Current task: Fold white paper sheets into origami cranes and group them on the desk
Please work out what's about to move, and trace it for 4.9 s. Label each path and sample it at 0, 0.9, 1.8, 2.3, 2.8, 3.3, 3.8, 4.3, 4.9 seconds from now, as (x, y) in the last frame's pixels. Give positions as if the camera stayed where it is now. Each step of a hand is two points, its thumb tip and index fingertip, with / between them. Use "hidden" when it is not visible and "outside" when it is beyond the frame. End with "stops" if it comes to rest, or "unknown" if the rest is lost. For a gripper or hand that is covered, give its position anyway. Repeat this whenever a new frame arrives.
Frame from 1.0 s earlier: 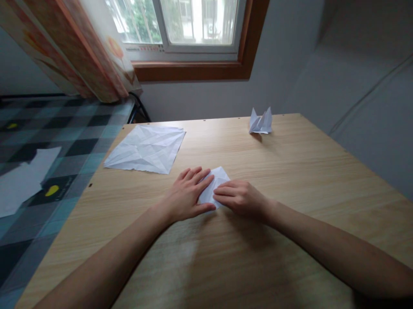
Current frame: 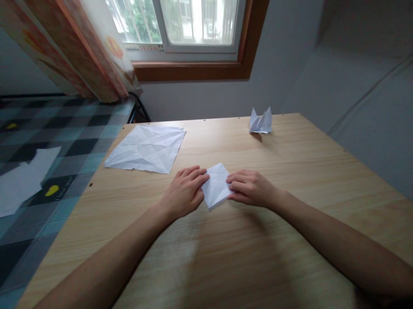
small folded white origami paper: (216, 185) (216, 183) (213, 177) (216, 176) (213, 182) (214, 179) (214, 177) (214, 177) (214, 188)
left hand: (199, 190)/(210, 179) (203, 185)/(201, 186) (208, 195)/(217, 189) (202, 187)/(205, 184) (205, 182)/(210, 172) (199, 176)/(202, 170) (209, 191)/(212, 184) (207, 194)/(215, 187) (205, 191)/(215, 190)
right hand: (227, 198)/(233, 194) (233, 181)/(235, 179) (219, 193)/(215, 188) (229, 190)/(226, 188) (226, 195)/(219, 195) (220, 205)/(211, 194) (222, 194)/(217, 192) (222, 187)/(217, 186) (230, 192)/(221, 196)

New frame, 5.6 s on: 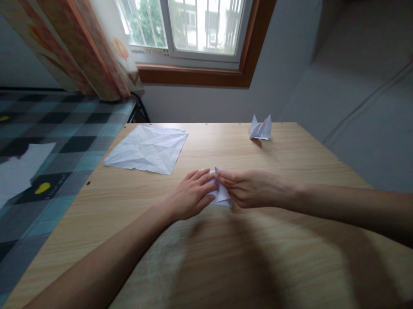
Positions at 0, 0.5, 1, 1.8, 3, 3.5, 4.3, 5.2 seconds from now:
small folded white origami paper: (219, 189) (219, 186) (219, 179) (221, 180) (215, 178) (217, 177) (214, 174) (212, 179)
left hand: (213, 197)/(217, 191) (210, 189)/(216, 187) (215, 193)/(219, 183) (213, 198)/(218, 183) (214, 196)/(212, 184) (214, 197)/(212, 182) (213, 195)/(211, 177) (206, 186)/(207, 178)
right hand: (237, 190)/(232, 194) (228, 178)/(231, 180) (219, 185)/(217, 165) (230, 160)/(230, 152) (220, 179)/(216, 166) (227, 165)/(227, 153) (221, 176)/(220, 161) (213, 188)/(209, 176)

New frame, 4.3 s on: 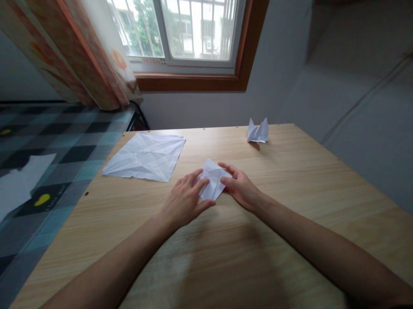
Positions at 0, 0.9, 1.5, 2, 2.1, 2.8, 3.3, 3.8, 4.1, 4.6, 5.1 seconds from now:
left hand: (212, 201)/(210, 183) (205, 192)/(206, 184) (210, 197)/(208, 185) (205, 188)/(202, 191) (203, 188)/(200, 186) (206, 193)/(209, 183) (205, 191)/(211, 182) (212, 203)/(210, 181) (212, 203)/(209, 180) (194, 189)/(204, 174) (210, 199)/(208, 185)
right hand: (219, 182)/(218, 167) (212, 194)/(208, 182) (218, 198)/(217, 181) (218, 190)/(223, 191) (219, 189)/(220, 189) (232, 182)/(216, 175) (219, 183)/(220, 186) (216, 195)/(215, 199) (225, 183)/(217, 178) (219, 202)/(225, 197) (223, 184)/(219, 179)

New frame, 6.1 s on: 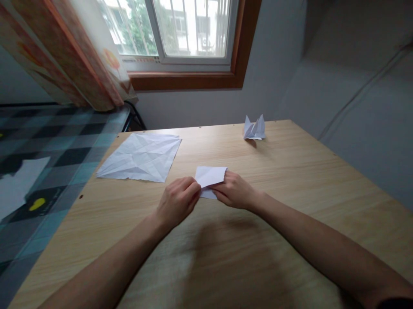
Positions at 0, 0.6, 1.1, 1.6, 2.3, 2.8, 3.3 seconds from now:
left hand: (200, 190)/(197, 196) (199, 190)/(205, 186) (194, 190)/(197, 185) (197, 187)/(200, 171) (204, 193)/(200, 164) (204, 193)/(196, 161) (204, 194)/(194, 161)
right hand: (213, 191)/(210, 190) (216, 194)/(202, 189) (219, 193)/(214, 189) (215, 194)/(206, 186) (209, 203)/(198, 191) (207, 205)/(200, 191) (200, 211)/(196, 194)

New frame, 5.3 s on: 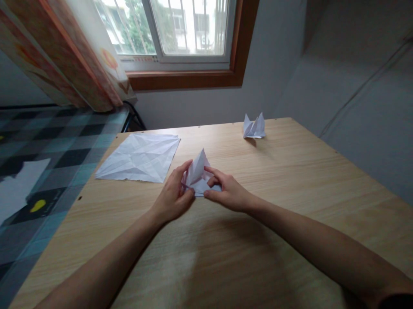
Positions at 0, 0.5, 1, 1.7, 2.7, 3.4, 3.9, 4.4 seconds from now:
small folded white origami paper: (201, 175) (201, 180) (201, 178) (203, 181) (202, 177) (202, 177) (206, 176) (210, 179)
right hand: (205, 194)/(200, 171) (200, 197)/(199, 198) (207, 204)/(195, 186) (209, 203)/(203, 186) (204, 210)/(199, 201) (209, 196)/(208, 197) (211, 186)/(209, 189) (207, 193)/(211, 196)

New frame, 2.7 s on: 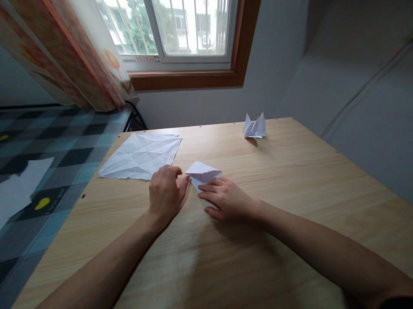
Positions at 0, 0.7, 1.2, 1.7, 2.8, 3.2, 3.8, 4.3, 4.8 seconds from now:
small folded white origami paper: (203, 176) (203, 176) (207, 176) (211, 178) (212, 179) (213, 180) (210, 176) (207, 187) (207, 188)
left hand: (187, 176)/(183, 173) (200, 191)/(201, 190) (199, 190)/(206, 188) (203, 192)/(207, 190) (203, 198)/(212, 193) (203, 199)/(212, 192) (203, 194)/(204, 195) (202, 201)/(208, 179) (210, 208)/(208, 195)
right hand: (205, 209)/(200, 200) (209, 195)/(209, 196) (212, 185)/(209, 188) (208, 192)/(211, 195) (211, 189)/(205, 173) (216, 184)/(216, 163) (217, 178)/(217, 171) (219, 187)/(209, 185) (208, 197)/(203, 176)

